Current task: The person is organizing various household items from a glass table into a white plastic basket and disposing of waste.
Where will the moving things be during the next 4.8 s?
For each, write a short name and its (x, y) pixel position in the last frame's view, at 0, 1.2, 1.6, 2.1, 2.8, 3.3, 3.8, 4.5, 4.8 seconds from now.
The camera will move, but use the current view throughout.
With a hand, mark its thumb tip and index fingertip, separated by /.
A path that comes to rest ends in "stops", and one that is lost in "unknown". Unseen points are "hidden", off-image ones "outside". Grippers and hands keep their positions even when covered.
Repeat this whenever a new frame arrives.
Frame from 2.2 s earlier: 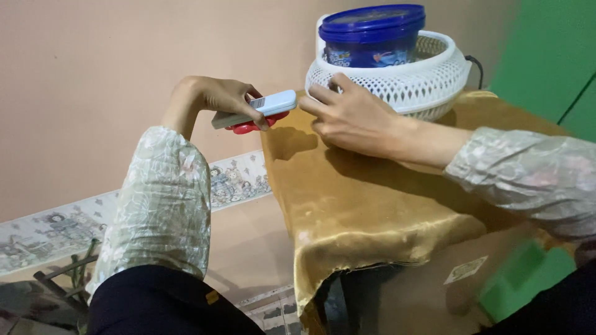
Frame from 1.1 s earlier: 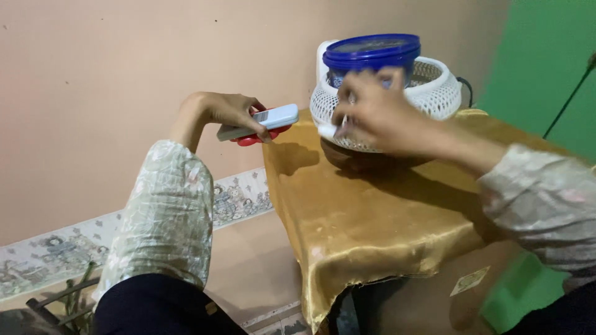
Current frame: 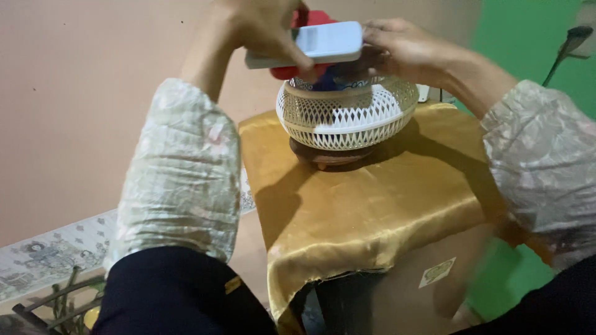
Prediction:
pale blue-white remote control: (307, 45) (315, 39) (304, 41) (305, 50) (321, 71) (324, 70) (336, 62) (333, 75) (337, 70)
red scalloped plastic piece: (303, 47) (380, 52) (362, 52) (359, 59) (368, 71) stops
left hand: (302, 81)/(296, 30) (314, 73)/(305, 35) (301, 73)/(290, 38) (303, 82)/(290, 44) (316, 109)/(326, 42) (309, 81)/(318, 48) (308, 79)/(302, 56) (294, 88)/(291, 74) (303, 80)/(301, 71)
right hand: (365, 30)/(347, 34) (383, 34)/(365, 25) (368, 26)/(352, 20) (357, 40)/(342, 39) (358, 42)/(355, 40) (359, 60)/(362, 54) unknown

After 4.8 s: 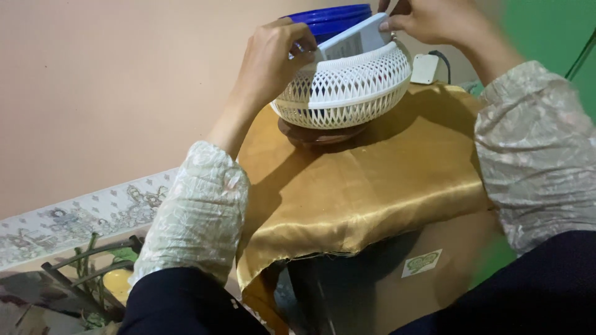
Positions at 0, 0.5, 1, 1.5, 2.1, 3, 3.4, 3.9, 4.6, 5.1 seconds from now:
pale blue-white remote control: (352, 44) (348, 52) (337, 56) (329, 58) (362, 56) (365, 63) (373, 53) hidden hidden hidden
red scalloped plastic piece: (378, 41) (378, 41) (385, 39) (376, 41) (408, 37) (411, 44) (426, 37) hidden hidden hidden
white lattice plastic basket: (343, 88) (343, 88) (337, 95) (329, 98) (356, 98) (360, 105) (373, 92) (373, 92) hidden hidden
dark blue lidded tub: (330, 23) (330, 23) (323, 32) (313, 33) (338, 31) (343, 37) (353, 33) hidden hidden hidden
round brown wooden stand: (322, 135) (322, 135) (322, 135) (325, 143) (350, 147) (355, 153) (363, 144) (363, 144) hidden hidden
left hand: (313, 53)/(310, 43) (291, 67)/(263, 39) (281, 103)/(263, 84) (258, 95)/(285, 106) (289, 97)/(314, 109) (291, 104)/(309, 119) (275, 117)/(280, 125) (260, 142)/(268, 144) (134, 300)/(156, 256) outside
right hand: (384, 27)/(387, 19) (406, 53)/(418, 27) (396, 85)/(413, 50) (404, 69)/(400, 77) (436, 71)/(428, 75) (437, 80)/(419, 87) (466, 91)/(460, 82) (439, 106)/(427, 117) (372, 178)/(351, 149) (220, 327)/(210, 299)

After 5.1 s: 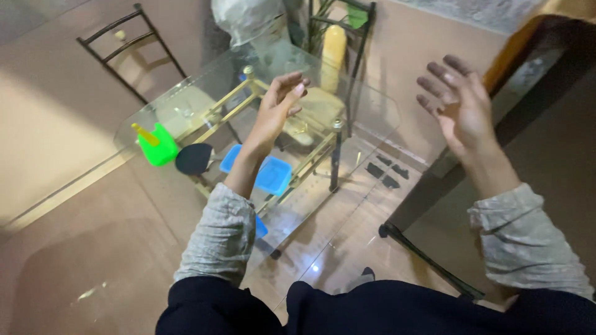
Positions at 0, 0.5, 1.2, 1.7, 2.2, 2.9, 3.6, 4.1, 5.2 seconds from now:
blue rectangular plastic container: (256, 170) (256, 170) (256, 170) (251, 201) (250, 210) (215, 249) (163, 295) (148, 295) (141, 263)
clear square container with dark clips: (267, 174) (267, 174) (267, 174) (258, 199) (258, 210) (224, 250) (176, 294) (163, 292) (152, 262)
left hand: (299, 87)/(300, 75) (228, 162)/(232, 155) (228, 210)/(229, 205) (248, 230)/(245, 225) (247, 231)/(247, 230) (204, 268)/(212, 260) (156, 316)/(162, 301) (147, 314)/(157, 300) (116, 278)/(132, 265)
right hand: (448, 75)/(447, 56) (333, 129)/(332, 121) (291, 165)/(289, 161) (281, 198)/(279, 192) (275, 207)/(278, 204) (241, 243)/(243, 241) (188, 290)/(192, 284) (154, 293)/(161, 287) (152, 255)/(156, 253)

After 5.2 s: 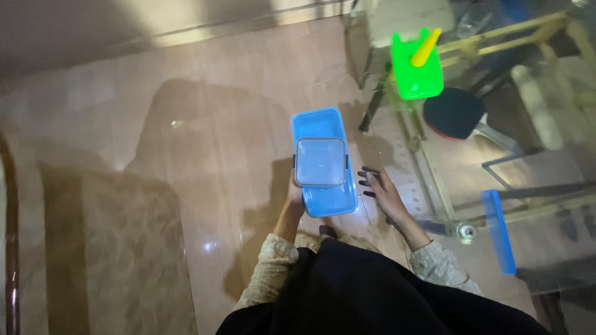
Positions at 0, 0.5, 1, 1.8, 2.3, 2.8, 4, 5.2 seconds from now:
blue rectangular plastic container: (324, 163) (338, 135) (350, 112) (370, 93) (360, 96) (364, 88) (355, 73) (285, 114)
clear square container with dark clips: (320, 162) (333, 132) (345, 108) (363, 91) (352, 94) (358, 85) (350, 72) (279, 114)
green plastic toy with yellow peg: (417, 66) (417, 66) (427, 80) (456, 61) (504, 75) (508, 82) (516, 117) hidden
clear drinking glass: (473, 21) (473, 21) (473, 21) (473, 21) (473, 21) (473, 21) (423, 45) (339, 67)
left hand: (294, 164)/(311, 157) (312, 130)/(329, 131) (330, 110)/(341, 114) (356, 88)/(369, 95) (352, 83)/(365, 91) (335, 82)/(350, 90) (293, 81)/(314, 87) (260, 118)/(281, 109)
right hand: (368, 175)/(362, 169) (399, 158)/(396, 153) (432, 112)/(444, 104) (453, 80)/(461, 73) (506, 87)/(516, 84) (518, 92)/(535, 93) (405, 73)/(427, 57) (331, 98)/(342, 71)

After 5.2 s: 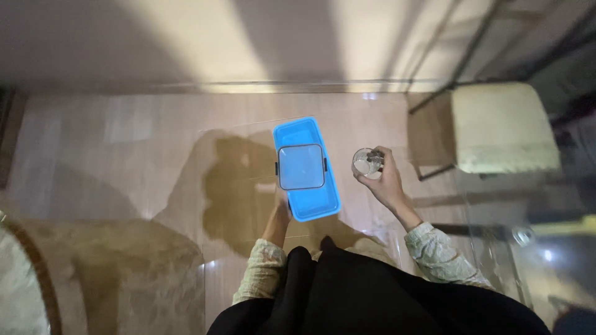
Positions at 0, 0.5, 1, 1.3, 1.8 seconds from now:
blue rectangular plastic container: (306, 169) (291, 179) (294, 200) (298, 202) (320, 197)
clear square container with dark clips: (301, 167) (284, 176) (286, 201) (290, 203) (313, 198)
clear drinking glass: (368, 163) (353, 170) (372, 177) (376, 163) (410, 141)
left hand: (280, 168)/(305, 162) (262, 185)/(286, 173) (266, 216)/(281, 195) (274, 224)/(284, 202) (297, 212)/(304, 194)
right hand: (355, 174)/(375, 150) (342, 171)/(354, 142) (343, 179)/(345, 148) (339, 174)/(336, 146) (360, 170)/(356, 143)

